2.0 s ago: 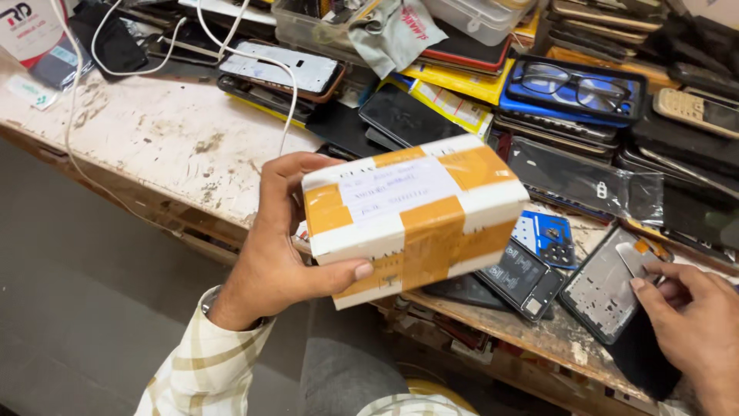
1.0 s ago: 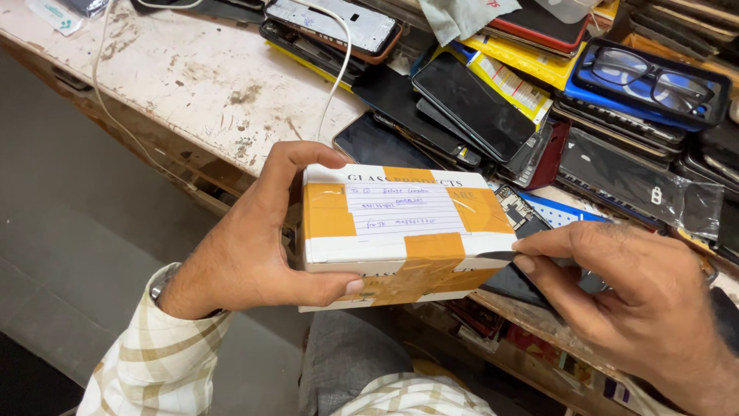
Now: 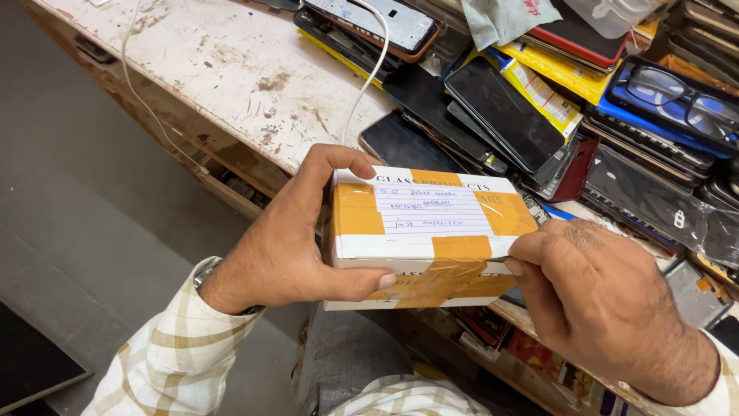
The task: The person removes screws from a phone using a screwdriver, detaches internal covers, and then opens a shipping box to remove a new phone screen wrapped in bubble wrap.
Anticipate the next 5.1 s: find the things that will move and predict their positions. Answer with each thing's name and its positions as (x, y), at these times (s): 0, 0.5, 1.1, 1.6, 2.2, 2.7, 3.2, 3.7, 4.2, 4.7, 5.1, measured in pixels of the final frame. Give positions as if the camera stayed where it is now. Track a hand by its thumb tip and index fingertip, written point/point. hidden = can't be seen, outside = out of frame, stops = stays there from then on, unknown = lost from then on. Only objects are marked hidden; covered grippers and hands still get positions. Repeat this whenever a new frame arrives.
white cardboard box with orange tape: (427, 237) (403, 210) (438, 234) (418, 217) (267, 85) (267, 82) (271, 92) (270, 87) (279, 89) (265, 87) (261, 107)
thin metal pry blade: (501, 260) (556, 221) (487, 263) (463, 250) (389, 136) (361, 77) (412, 95) (400, 92) (390, 79) (391, 70) (442, 116)
left hand: (381, 281)/(365, 176) (340, 269)/(303, 142) (396, 298)/(366, 170) (378, 282)/(340, 149) (257, 137)/(179, 55) (264, 141)/(166, 23) (263, 154)/(156, 25) (259, 151)/(166, 26) (219, 130)/(189, 16) (237, 148)/(160, 46) (225, 180)/(150, 64)
right hand: (523, 267)/(526, 255) (574, 234)/(590, 220) (518, 282)/(514, 260) (507, 261)/(499, 238) (365, 156)/(381, 96) (356, 88)/(353, 50) (370, 98)/(367, 83) (360, 113)/(358, 68) (361, 88)/(365, 84) (361, 78)/(363, 92) (448, 128)/(456, 106)

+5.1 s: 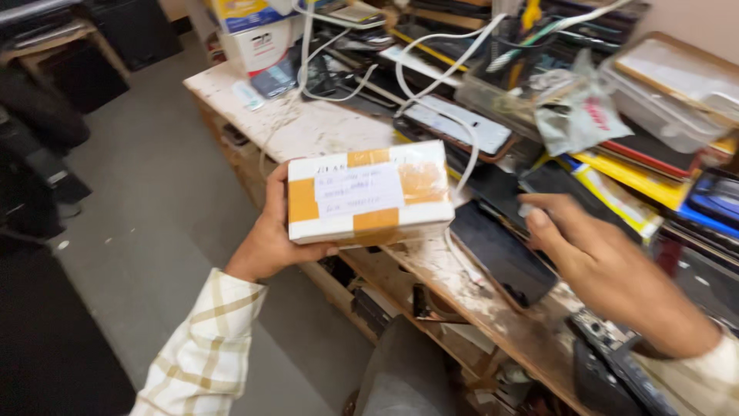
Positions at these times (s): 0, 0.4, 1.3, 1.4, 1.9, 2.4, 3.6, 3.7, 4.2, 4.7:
white cardboard box with orange tape: (369, 194) (382, 214) (367, 176) (385, 190) (347, 181) (389, 194) (385, 191) (385, 191) stops
thin metal pry blade: (527, 211) (486, 196) (414, 297) (380, 361) (443, 222) (445, 171) (457, 179) (456, 180) (448, 180) (447, 177)
left hand: (331, 250)/(297, 159) (345, 263)/(327, 169) (349, 239)/(307, 159) (361, 232)/(319, 150) (381, 248)/(287, 205) (377, 240)/(402, 132) (389, 245)/(401, 158) (390, 245)/(401, 157) (393, 238)/(395, 156) (393, 240)/(390, 159)
right hand: (534, 223)/(540, 203) (493, 207)/(489, 210) (409, 283)/(413, 278) (376, 333)/(387, 337) (437, 225)/(433, 230) (443, 180)/(440, 174) (461, 185)/(458, 199) (460, 185)/(457, 201) (450, 184)/(451, 202) (448, 178)/(450, 199)

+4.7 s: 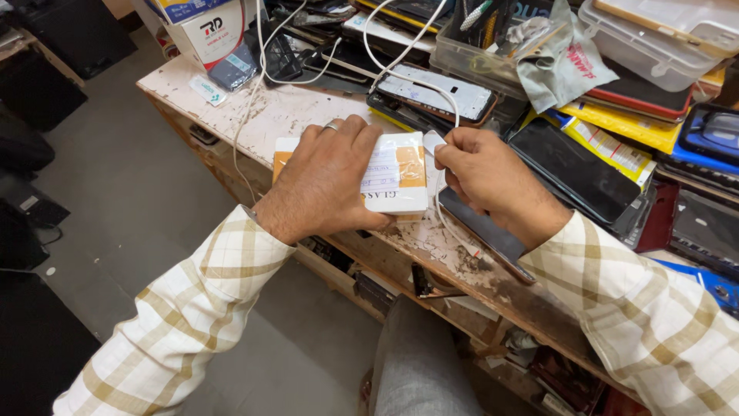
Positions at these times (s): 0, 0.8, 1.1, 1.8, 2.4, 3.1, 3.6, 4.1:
white cardboard box with orange tape: (367, 173) (360, 172) (371, 173) (378, 150) (395, 160) (382, 183) stops
thin metal pry blade: (435, 146) (424, 188) (435, 207) (477, 175) (473, 148) (443, 168) (432, 178) (427, 178)
left hand: (387, 219)/(373, 135) (386, 223)/(372, 129) (380, 223)/(387, 126) (409, 178)/(359, 122) (406, 168)/(378, 113) (410, 178)/(356, 152) (412, 178)/(368, 151) (420, 167)/(385, 145)
right hand: (436, 146)/(441, 169) (420, 195)/(422, 218) (435, 212)/(442, 237) (458, 190)/(462, 192) (445, 172)/(464, 135) (432, 179)/(442, 157) (439, 187)/(431, 166) (441, 184)/(427, 162)

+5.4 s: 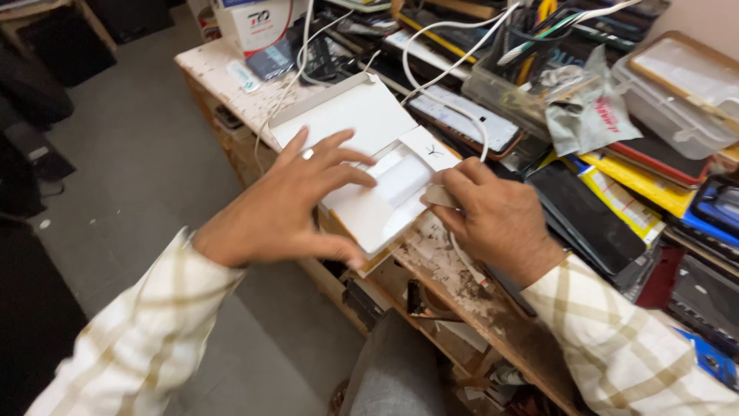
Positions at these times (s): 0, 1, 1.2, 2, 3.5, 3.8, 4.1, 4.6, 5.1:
white cardboard box with orange tape: (375, 185) (364, 162) (363, 154) (350, 153) (386, 163) (384, 165) (386, 166) (384, 173) (375, 175)
thin metal pry blade: (439, 196) outside outside (543, 3) stops
phone screen wrapped in white foam sheet: (398, 177) (398, 177) (398, 177) (370, 167) (397, 141) (397, 140) (404, 144) (414, 131) (442, 107)
left hand: (355, 246)/(362, 187) (347, 246)/(307, 187) (366, 241)/(308, 175) (376, 224)/(279, 141) (379, 230)/(321, 140) (379, 229)/(316, 138) (379, 186)/(330, 119) (374, 193)/(323, 117) (376, 200)/(347, 107)
right hand: (428, 204)/(438, 180) outside (458, 16)/outside (398, 174)/(375, 149) (423, 156)/(416, 124) (430, 153)/(421, 117) (431, 159)/(425, 125) (444, 133)/(438, 106) (479, 91)/(461, 85)

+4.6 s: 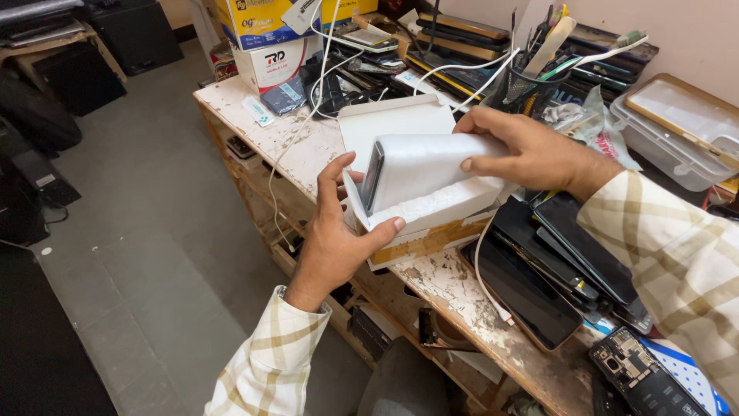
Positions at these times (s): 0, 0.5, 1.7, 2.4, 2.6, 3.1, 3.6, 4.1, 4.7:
white cardboard box with orange tape: (418, 208) (409, 210) (427, 218) (435, 216) (410, 212) stops
phone screen wrapped in white foam sheet: (436, 165) (466, 144) (530, 86) (669, 119) (692, 112) (580, 214) (568, 276) (547, 264) (528, 266)
left hand: (401, 225)/(351, 153) (402, 233)/(375, 144) (421, 205)/(385, 128) (436, 171)/(445, 135) (466, 98)/(480, 61) (537, 242)/(513, 201) (522, 277)/(507, 225) (501, 266)/(473, 224) (495, 269)/(458, 225)
right hand: (465, 168)/(457, 141) (502, 130)/(481, 123) (595, 45)/(534, 26) outside/(686, 46) outside/(733, 86) (568, 327)/(614, 287) (556, 341)/(596, 285) (568, 300)/(564, 253) (576, 285)/(574, 232)

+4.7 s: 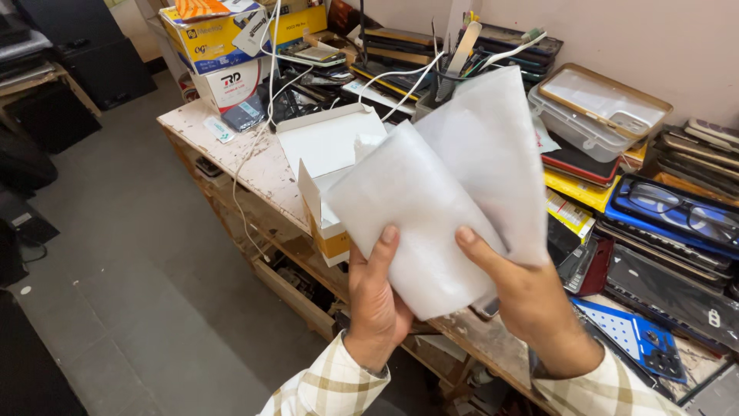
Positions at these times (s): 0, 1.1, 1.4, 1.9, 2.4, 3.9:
phone screen wrapped in white foam sheet: (416, 220) (419, 223) (416, 223) (434, 230) (455, 200) (436, 210)
left hand: (395, 228)/(381, 202) (418, 237)/(395, 201) (386, 233)/(405, 209) (418, 240)/(434, 220) (448, 234)/(427, 198) (425, 258)/(432, 226)
right hand: (457, 232)/(462, 192) (466, 221)/(463, 202) (575, 183)/(571, 163) (505, 253)/(493, 236) (530, 233)/(522, 205) (555, 209)/(554, 184)

